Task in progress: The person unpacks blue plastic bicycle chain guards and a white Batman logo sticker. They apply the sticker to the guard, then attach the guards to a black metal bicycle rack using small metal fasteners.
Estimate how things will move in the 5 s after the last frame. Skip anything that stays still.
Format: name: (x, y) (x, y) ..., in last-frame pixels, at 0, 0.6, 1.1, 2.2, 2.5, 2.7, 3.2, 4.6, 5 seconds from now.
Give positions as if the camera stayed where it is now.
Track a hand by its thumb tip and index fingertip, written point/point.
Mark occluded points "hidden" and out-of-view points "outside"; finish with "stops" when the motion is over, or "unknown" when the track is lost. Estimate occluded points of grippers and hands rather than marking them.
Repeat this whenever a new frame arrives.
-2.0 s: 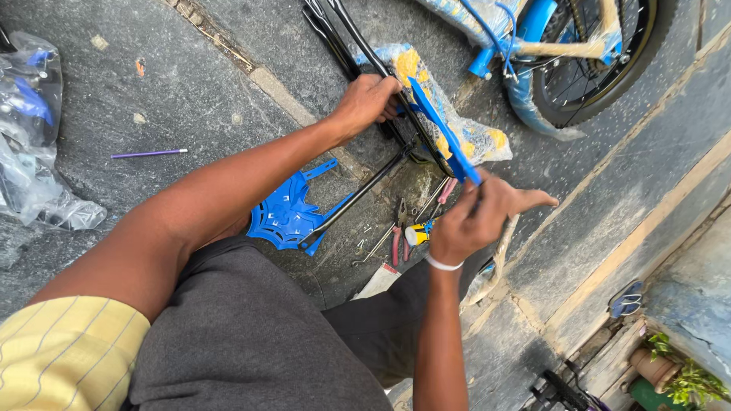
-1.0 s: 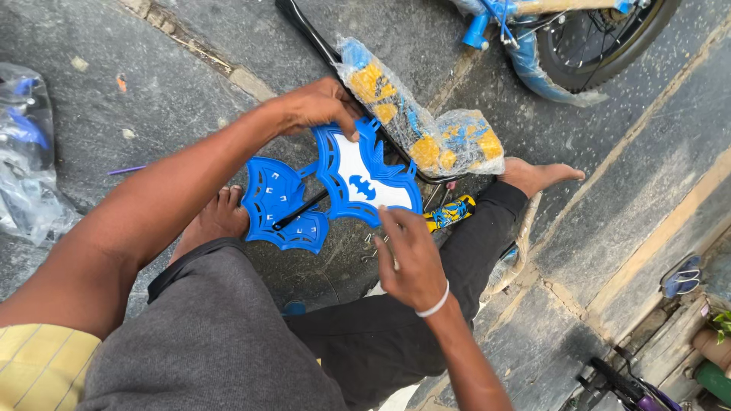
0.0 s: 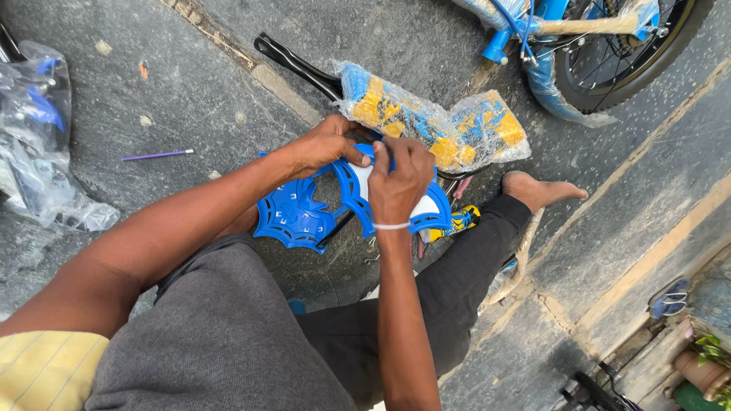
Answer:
blue bat-shaped guard with white Batman logo: (368, 196) (382, 199) (388, 201) (382, 200) (375, 195) (383, 186) (394, 177) (394, 196) (396, 195)
black metal bicycle rack with plastic-wrapped yellow and blue seat: (420, 123) (426, 128) (429, 136) (424, 131) (401, 123) (383, 112) (389, 99) (410, 122) (413, 120)
left hand: (366, 165)/(383, 134) (391, 145)/(394, 132) (386, 151)/(391, 140) (381, 146)/(382, 140) (364, 140)/(363, 139) (360, 136)/(360, 135) (365, 126)/(367, 126) (380, 146)/(381, 140) (382, 145)/(384, 139)
right hand: (386, 150)/(395, 142) (405, 146)/(430, 121) (406, 143)/(432, 117) (406, 140)/(434, 113) (398, 145)/(428, 120) (429, 218)/(435, 220) (377, 239)/(381, 238) (384, 154)/(375, 146) (383, 151)/(374, 144)

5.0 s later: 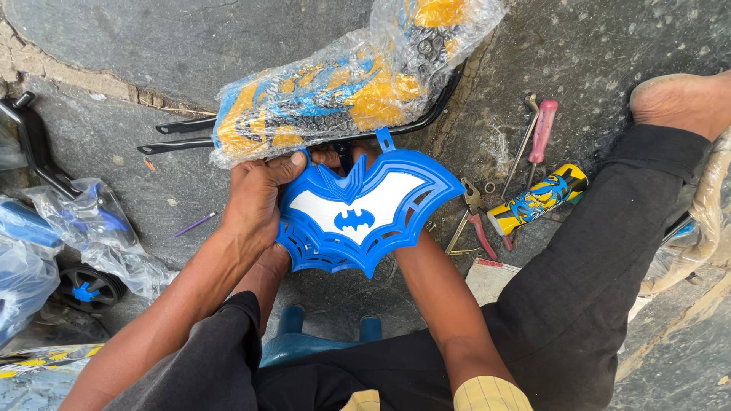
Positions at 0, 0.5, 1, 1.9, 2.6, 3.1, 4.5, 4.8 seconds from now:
black metal bicycle rack with plastic-wrapped yellow and blue seat: (345, 98) (347, 99) (348, 101) (346, 102) (345, 102) (352, 102) (343, 95) (333, 87)
left hand: (307, 159)/(313, 147) (309, 159)/(314, 148) (311, 160)/(312, 139) (310, 156)/(313, 139) (311, 157)/(311, 139) (313, 160)/(317, 141) (306, 158)/(306, 139) (289, 149)/(288, 142)
right hand: (330, 155)/(321, 148) (336, 153)/(329, 151) (327, 165)/(325, 155) (320, 171)/(317, 170) (320, 173)/(321, 168) (334, 147)/(323, 140) (327, 158)/(321, 143) (319, 143)/(315, 130)

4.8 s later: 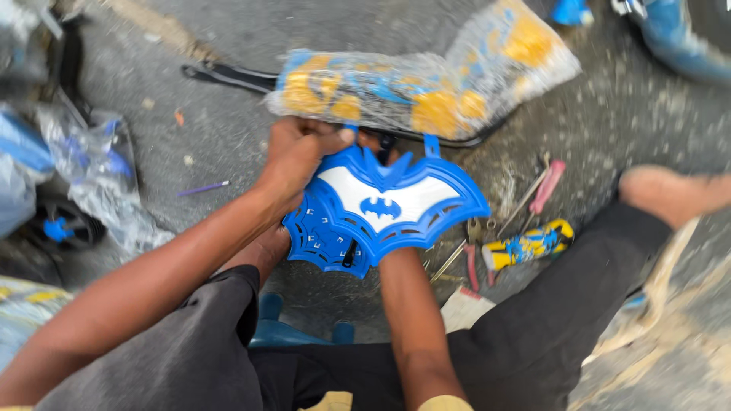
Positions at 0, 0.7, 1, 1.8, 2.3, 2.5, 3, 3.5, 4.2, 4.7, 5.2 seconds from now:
blue bat-shaped guard with white Batman logo: (384, 202) (385, 202) (380, 202) (381, 203) (374, 207) (376, 206) (377, 194) (378, 161) (371, 186) (372, 194) (367, 193)
black metal bicycle rack with plastic-wrapped yellow and blue seat: (409, 94) (403, 95) (398, 99) (402, 99) (394, 104) (397, 101) (410, 88) (425, 104) (410, 93) stops
left hand: (350, 136)/(350, 129) (345, 131)/(346, 118) (343, 133)/(352, 115) (347, 133)/(347, 113) (341, 133)/(347, 114) (344, 133)/(352, 112) (341, 126)/(342, 110) (344, 94)/(326, 79) (408, 214)/(403, 148) (405, 216)/(401, 153) (422, 165)/(404, 151)
right hand: (365, 139)/(362, 128) (348, 132)/(345, 123) (347, 134)/(344, 125) (342, 137)/(338, 131) (344, 138)/(339, 133) (343, 136)/(338, 134) (436, 190)/(430, 186) (444, 251)/(450, 255) (451, 173)/(458, 162) (432, 156)/(438, 151) (470, 166)/(450, 153)

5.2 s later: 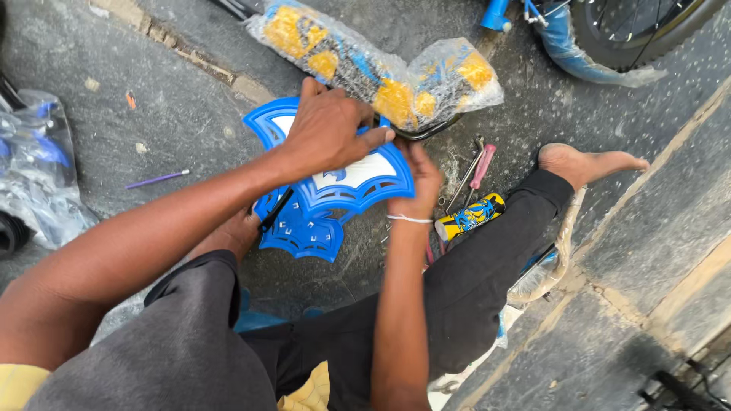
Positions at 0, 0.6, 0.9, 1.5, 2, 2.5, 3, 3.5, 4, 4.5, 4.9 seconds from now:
blue bat-shaped guard with white Batman logo: (335, 168) (327, 173) (327, 166) (332, 159) (337, 156) (334, 160) (329, 154) (312, 134) (322, 144) (320, 140) (335, 143)
black metal bicycle rack with plastic-wrapped yellow and blue seat: (371, 78) (371, 83) (372, 92) (367, 81) (371, 80) (368, 86) (365, 83) (367, 74) (365, 75) (367, 81) (389, 72)
left hand: (382, 139)/(364, 130) (381, 147)/(363, 139) (375, 149)/(368, 140) (371, 140)/(360, 133) (370, 137)/(369, 125) (367, 151)/(362, 136) (369, 146)/(362, 133) (362, 131)/(357, 129) (363, 140)/(361, 128) (368, 144)/(359, 138) (391, 127)/(379, 120)
right hand: (416, 144)/(399, 136) (365, 141)/(357, 134) (373, 155)/(363, 143) (373, 152)/(366, 134) (377, 148)/(368, 132) (373, 149)/(364, 139) (363, 139)/(359, 131) (364, 155)/(361, 134) (366, 140)/(364, 124) (367, 140)/(367, 121) (386, 123)/(384, 111)

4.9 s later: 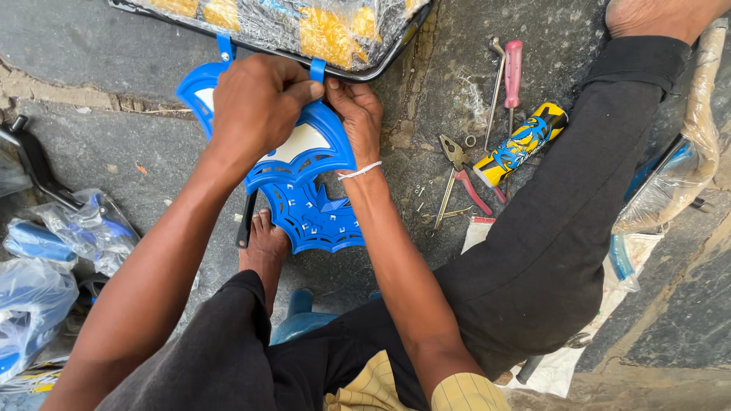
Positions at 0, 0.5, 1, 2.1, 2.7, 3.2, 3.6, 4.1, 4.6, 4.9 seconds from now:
black metal bicycle rack with plastic-wrapped yellow and blue seat: (291, 23) (279, 34) (279, 33) (293, 50) (295, 44) (299, 42) (297, 44) (292, 44) (286, 47) (286, 41)
left hand: (319, 88)/(305, 86) (316, 86)/(305, 89) (317, 88)/(324, 104) (320, 99)/(311, 122) (322, 99)/(320, 122) stops
right hand: (332, 80)/(325, 67) (331, 96)/(321, 83) (335, 109)/(320, 87) (397, 143)/(399, 140) (333, 100)/(315, 91) (331, 102)/(318, 89) (329, 100)/(318, 87) (343, 96)/(329, 95) (357, 113)/(328, 102) (353, 118)/(326, 104)

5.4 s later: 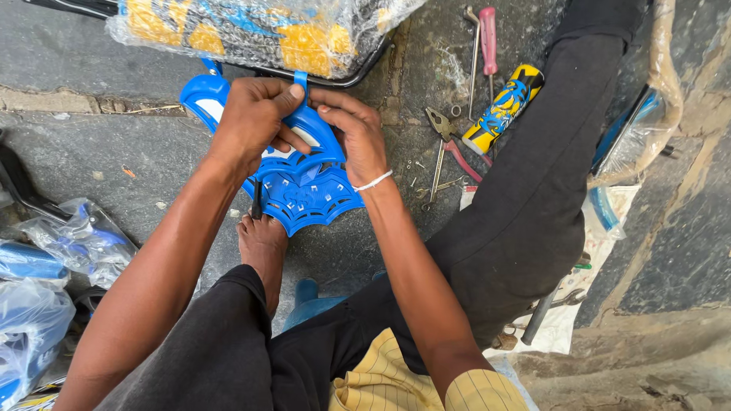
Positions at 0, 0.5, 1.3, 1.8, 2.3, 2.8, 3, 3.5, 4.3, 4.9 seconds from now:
blue bat-shaped guard with white Batman logo: (268, 135) (259, 126) (261, 124) (261, 124) (235, 68) (119, 179) hidden (251, 80) (243, 103) (243, 103)
black metal bicycle rack with plastic-wrapped yellow and blue seat: (268, 32) (261, 29) (267, 28) (266, 26) outside outside hidden outside outside (165, 14)
left hand: (300, 87)/(308, 109) (302, 85)/(310, 103) (303, 85)/(306, 107) (305, 85)/(306, 105) (273, 2)/(270, 36) unknown
right hand: (325, 110)/(313, 95) (317, 114)/(298, 88) (327, 115)/(305, 99) (358, 84)/(323, 80) (379, 150)/(368, 146) (290, 43)/outside outside unknown

